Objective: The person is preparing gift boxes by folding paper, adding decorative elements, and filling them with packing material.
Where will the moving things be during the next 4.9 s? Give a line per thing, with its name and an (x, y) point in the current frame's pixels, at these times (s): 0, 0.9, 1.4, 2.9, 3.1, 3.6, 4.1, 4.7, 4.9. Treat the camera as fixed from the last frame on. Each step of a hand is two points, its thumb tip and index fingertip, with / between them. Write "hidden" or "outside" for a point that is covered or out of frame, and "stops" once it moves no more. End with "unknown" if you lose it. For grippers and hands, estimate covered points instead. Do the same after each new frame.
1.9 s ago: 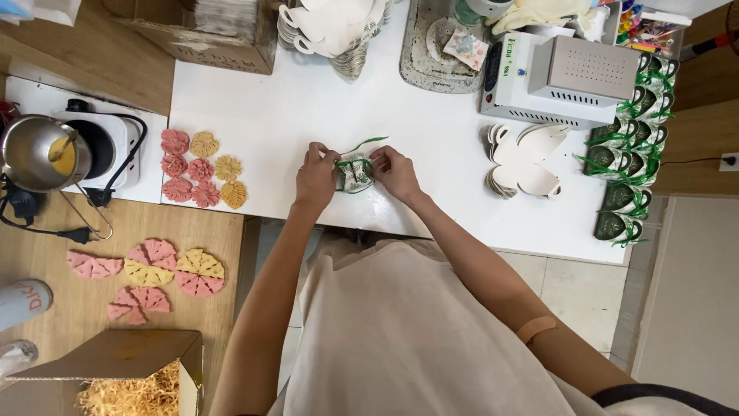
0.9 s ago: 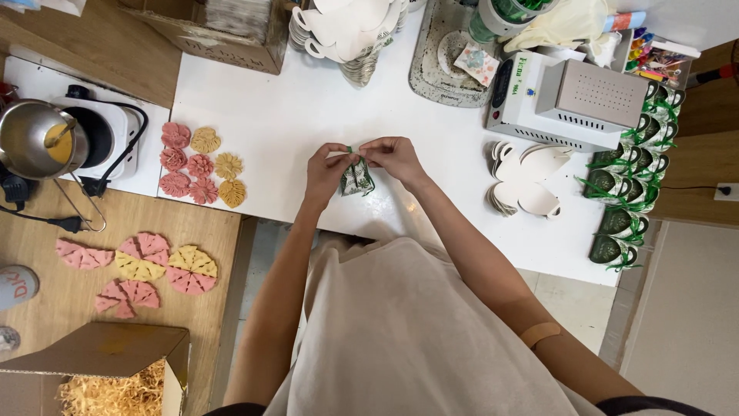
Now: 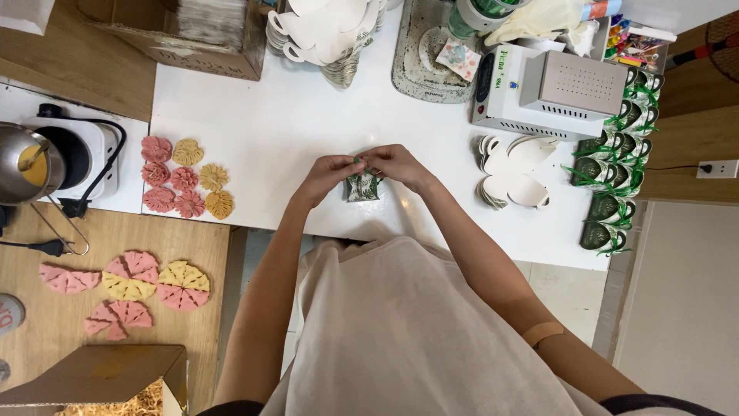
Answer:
green and white gift box with ribbon: (363, 185) (364, 187) (362, 187) (359, 172) (362, 168) (436, 186) (579, 210) (569, 202) (569, 202)
left hand: (360, 166)/(364, 166) (358, 170)/(356, 167) (358, 169)/(356, 164) (326, 167)/(318, 163) (320, 185)/(314, 180) (382, 195)/(380, 191) (444, 216)/(439, 213) (483, 239)/(480, 234) (478, 235)/(474, 230)
right hand: (365, 162)/(358, 162) (368, 173)/(370, 173) (369, 174)/(362, 168) (378, 178)/(361, 171) (372, 171)/(371, 167) (462, 185)/(464, 184) (613, 213)/(614, 213) (596, 199)/(597, 198) (595, 196)/(602, 195)

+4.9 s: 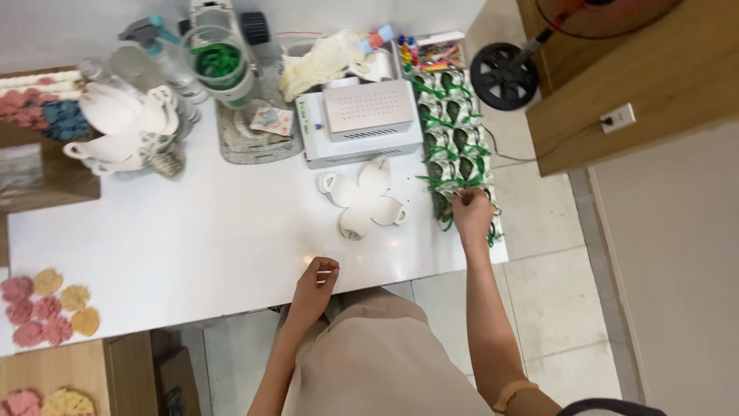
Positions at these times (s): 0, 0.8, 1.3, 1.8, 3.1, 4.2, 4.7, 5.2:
white petal-shaped box template: (125, 129) (125, 129) (103, 136) (124, 144) (104, 201) (158, 241) (144, 254) (96, 281)
left hand: (336, 270)/(334, 266) (205, 293)/(208, 287) (124, 329)/(126, 321) (144, 266)/(147, 260) (70, 201)/(66, 193) (161, 296)/(158, 293) (161, 362)/(159, 358) outside
right hand: (457, 196)/(464, 193) (172, 167)/(163, 144) (134, 143)/(145, 138) (156, 151)/(166, 146) (228, 186)/(234, 187) (233, 234)/(238, 233) (214, 240)/(220, 236) (169, 293)/(180, 275)

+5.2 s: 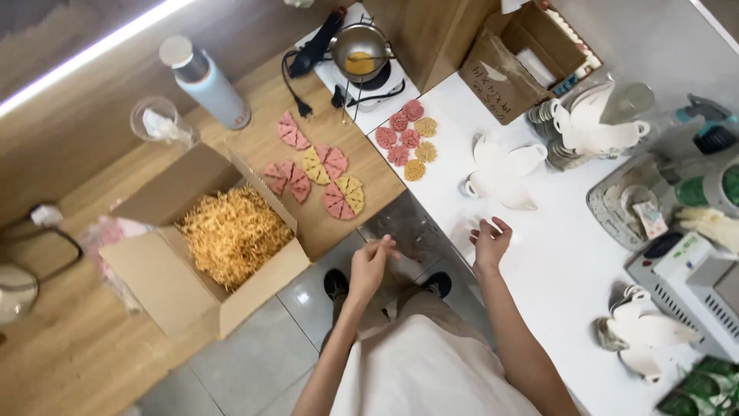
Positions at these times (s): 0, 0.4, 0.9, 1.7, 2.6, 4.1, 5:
handful of shredded paper: hidden hidden hidden hidden (232, 253) (209, 171) (612, 171)
left hand: (386, 239)/(393, 253) (357, 241)/(364, 237) (378, 229)/(379, 225) (227, 262)/(222, 252) (240, 271)/(208, 248) (263, 249)/(204, 192) (585, 171)/(588, 170)
right hand: (481, 223)/(493, 221) (507, 172)/(502, 171) (534, 46)/(536, 41) (330, 189)/(324, 179) (250, 245)/(224, 240) (264, 145)/(234, 130) (625, 179)/(624, 156)

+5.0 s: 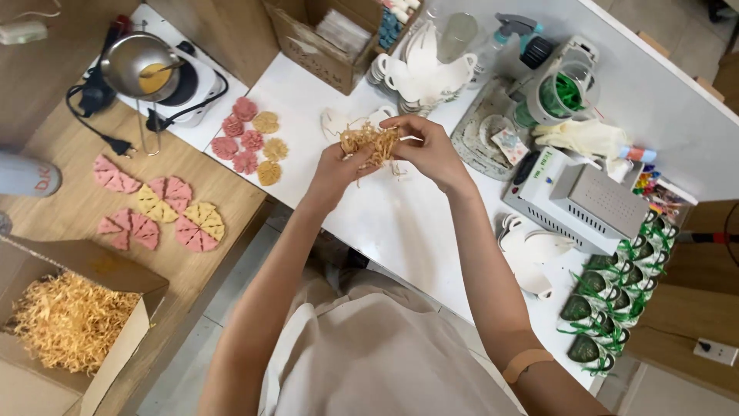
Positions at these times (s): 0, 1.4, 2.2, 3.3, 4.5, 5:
small printed plastic bag: hidden hidden hidden (335, 56) (405, 59) (382, 146)
left hand: (367, 145)/(375, 141) (357, 151)/(357, 144) (351, 152)/(356, 132) (324, 171)/(322, 162) (407, 61)/(407, 52) (395, 150)/(384, 157)
right hand: (391, 145)/(384, 123) (368, 146)/(367, 137) (366, 147)/(365, 131) (354, 54)/(352, 49) (416, 76)/(461, 33) (410, 148)/(412, 133)

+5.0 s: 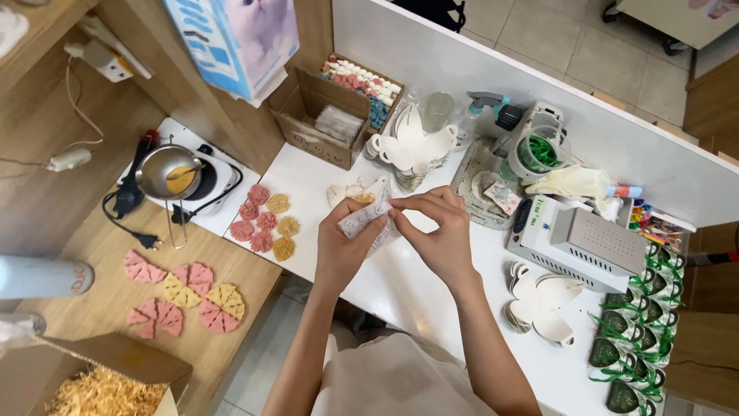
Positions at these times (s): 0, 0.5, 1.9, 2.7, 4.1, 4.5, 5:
small printed plastic bag: (369, 216) (337, 262) (356, 205) (372, 200) (270, 248) (270, 260) (244, 281)
left hand: (381, 217)/(373, 224) (336, 261)/(328, 256) (354, 204)/(351, 191) (376, 209)/(361, 192) (260, 256)/(252, 242) (246, 253)/(273, 241) (217, 283)/(240, 267)
right hand: (393, 216)/(393, 203) (379, 229)/(378, 227) (355, 214)/(354, 198) (381, 222)/(374, 204) (264, 231)/(265, 225) (256, 247)/(258, 239) (308, 212)/(294, 188)

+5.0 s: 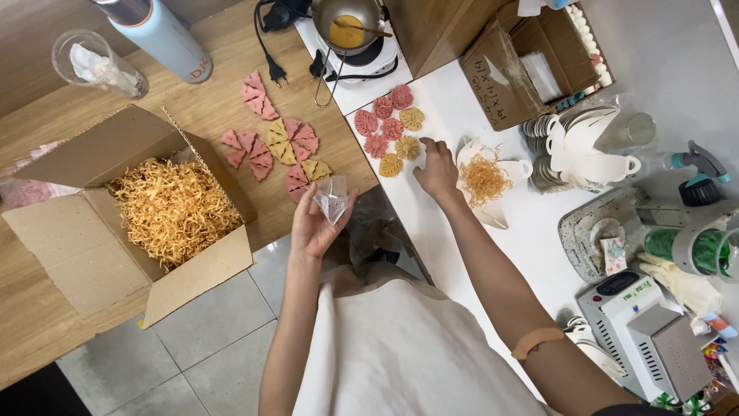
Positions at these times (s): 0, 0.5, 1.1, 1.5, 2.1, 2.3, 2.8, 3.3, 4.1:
small printed plastic bag: (331, 199) (329, 195) (372, 165) (374, 161) (400, 168) (407, 172) (419, 179) (455, 201) (501, 254)
yellow flower-shaped wax piece: (408, 148) (409, 152) (399, 191) (400, 183) (425, 181) (429, 183) (435, 176) hidden hidden
left hand: (311, 187)/(334, 182) (308, 183)/(330, 176) (350, 150)/(348, 135) (360, 152)/(354, 125) (381, 154)/(382, 133) (385, 154)/(393, 136) (396, 159)/(412, 154) (411, 169)/(437, 178) (489, 222)/(484, 226)
right hand: (419, 171)/(423, 140) (407, 165)/(421, 151) (401, 207)/(393, 206) (400, 195)/(399, 198) (420, 192)/(425, 199) (431, 192)/(427, 195) (409, 217)/(421, 194) (469, 220)/(477, 211) (562, 264)/(562, 244)

